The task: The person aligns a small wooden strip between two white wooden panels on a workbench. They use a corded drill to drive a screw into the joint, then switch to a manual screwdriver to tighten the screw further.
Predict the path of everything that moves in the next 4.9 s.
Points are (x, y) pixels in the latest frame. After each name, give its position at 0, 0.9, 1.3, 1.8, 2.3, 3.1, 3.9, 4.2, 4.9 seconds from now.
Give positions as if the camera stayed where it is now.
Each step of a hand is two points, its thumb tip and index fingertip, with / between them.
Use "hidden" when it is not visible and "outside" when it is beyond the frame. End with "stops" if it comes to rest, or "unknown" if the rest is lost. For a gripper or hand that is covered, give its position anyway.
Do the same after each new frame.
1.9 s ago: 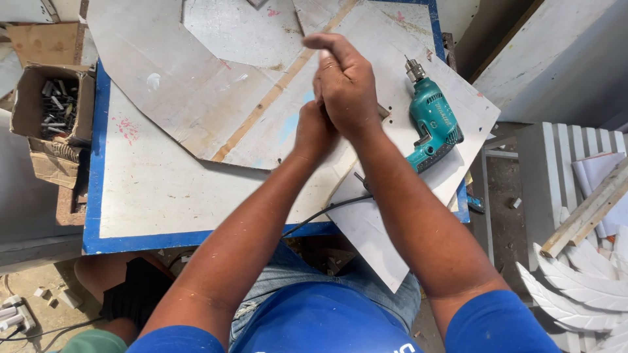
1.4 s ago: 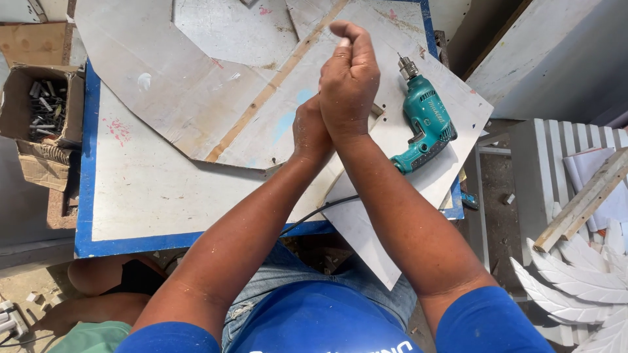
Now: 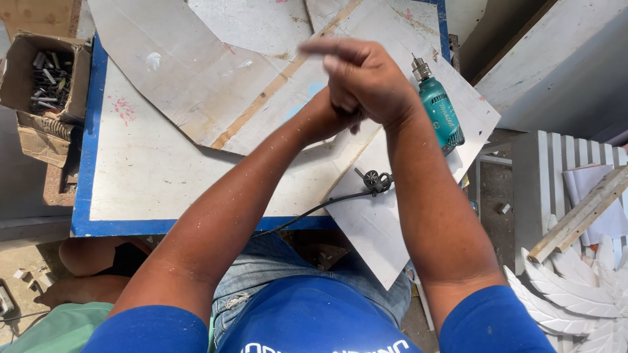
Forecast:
green-handled screwdriver: hidden (358, 114) (350, 98) hidden hidden hidden (353, 111) hidden hidden
left hand: (356, 109)/(357, 120) (371, 120)/(362, 128) (354, 110)/(348, 122) (352, 110)/(343, 122) (350, 108)/(342, 120) (363, 123)/(367, 131) (357, 120)/(349, 127) (369, 131)/(364, 135) (354, 116)/(345, 122)
right hand: (324, 66)/(303, 48) (346, 62)/(321, 53) (381, 48)/(368, 30) (378, 42)/(365, 31) (373, 41)/(360, 26) (335, 78)/(320, 49) (372, 55)/(358, 36) (363, 70)/(343, 58) (371, 38)/(353, 33)

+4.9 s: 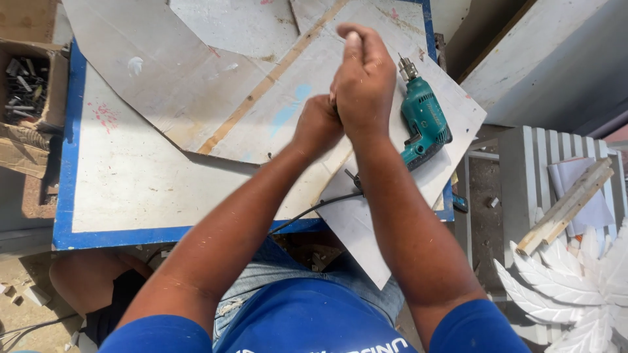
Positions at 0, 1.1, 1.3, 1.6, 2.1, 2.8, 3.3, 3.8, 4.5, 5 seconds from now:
left hand: (340, 116)/(331, 122) (343, 119)/(345, 131) (354, 126)/(349, 133) (339, 119)/(344, 134) (341, 117)/(337, 126) (351, 134)/(341, 146) (344, 127)/(342, 137) (334, 112)/(331, 121) (342, 115)/(325, 122) (344, 118)/(330, 124)
right hand: (352, 37)/(334, 32) (328, 52)/(310, 42) (302, 78)/(281, 67) (337, 50)/(318, 41) (336, 54)/(318, 43) (295, 109)/(275, 90) (297, 83)/(277, 70) (290, 99)/(268, 85) (363, 47)/(353, 29) (366, 44)/(354, 29)

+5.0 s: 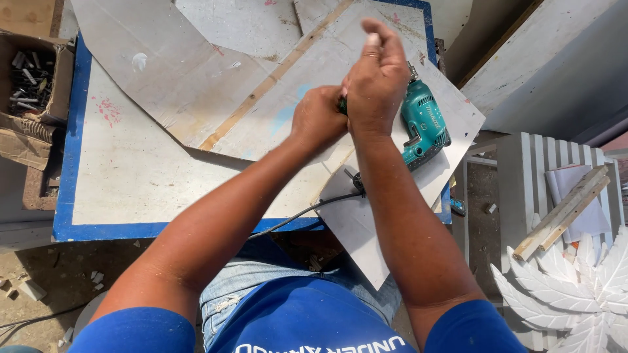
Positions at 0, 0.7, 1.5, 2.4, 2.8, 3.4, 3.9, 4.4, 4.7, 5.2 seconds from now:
green-handled screwdriver: (342, 104) (342, 110) (341, 117) (344, 118) (338, 105) (329, 122) (331, 113) hidden hidden hidden
left hand: (349, 114)/(335, 119) (341, 114)/(325, 123) (342, 116)/(341, 129) (352, 121)/(353, 131) (346, 115)/(334, 122) (334, 123)/(340, 135) (337, 123)/(328, 132) (339, 124)/(328, 129) (356, 127)/(341, 143) (334, 117)/(332, 128)
right hand: (374, 38)/(362, 23) (348, 33)/(335, 14) (316, 66)/(301, 42) (330, 56)/(314, 40) (368, 48)/(357, 28) (325, 59)/(305, 47) (343, 52)/(328, 42) (363, 57)/(351, 43) (303, 83)/(285, 55) (301, 86)/(278, 76)

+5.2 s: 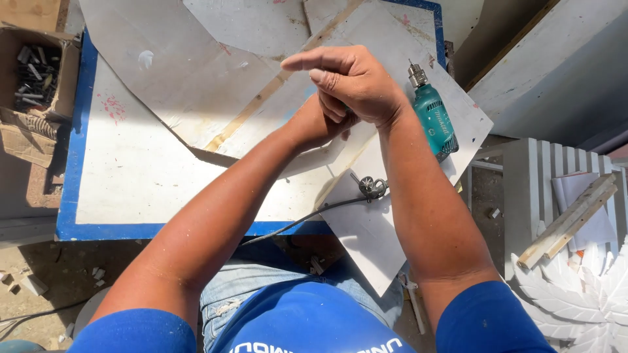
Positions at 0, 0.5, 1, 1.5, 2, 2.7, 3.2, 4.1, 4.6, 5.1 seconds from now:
green-handled screwdriver: hidden (348, 107) (351, 113) (340, 112) (336, 119) (335, 113) (334, 119) (338, 126) (341, 131) (302, 129)
left hand: (342, 110)/(340, 121) (353, 112)/(358, 109) (345, 123)/(335, 129) (339, 120)/(327, 123) (355, 130)/(352, 129) (341, 118)/(336, 124) (354, 124)/(354, 113) (351, 128)/(341, 135) (345, 148)/(348, 128) (276, 153)/(279, 140)
right hand: (310, 75)/(287, 65) (329, 75)/(305, 44) (329, 79)/(307, 55) (349, 56)/(329, 38) (351, 59)/(345, 41) (315, 77)/(298, 58) (321, 77)/(310, 50) (339, 71)/(327, 41) (352, 88)/(343, 70) (325, 78)/(303, 72)

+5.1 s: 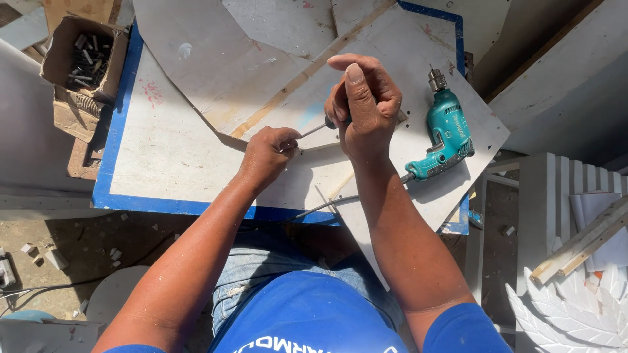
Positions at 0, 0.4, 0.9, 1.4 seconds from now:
left hand: (295, 150)/(300, 138) (294, 151)/(299, 147) (294, 151)/(297, 150) (307, 105)/(302, 123)
right hand: (352, 71)/(331, 66) (323, 77)/(304, 77) (322, 65)/(300, 69) (295, 75)/(290, 33)

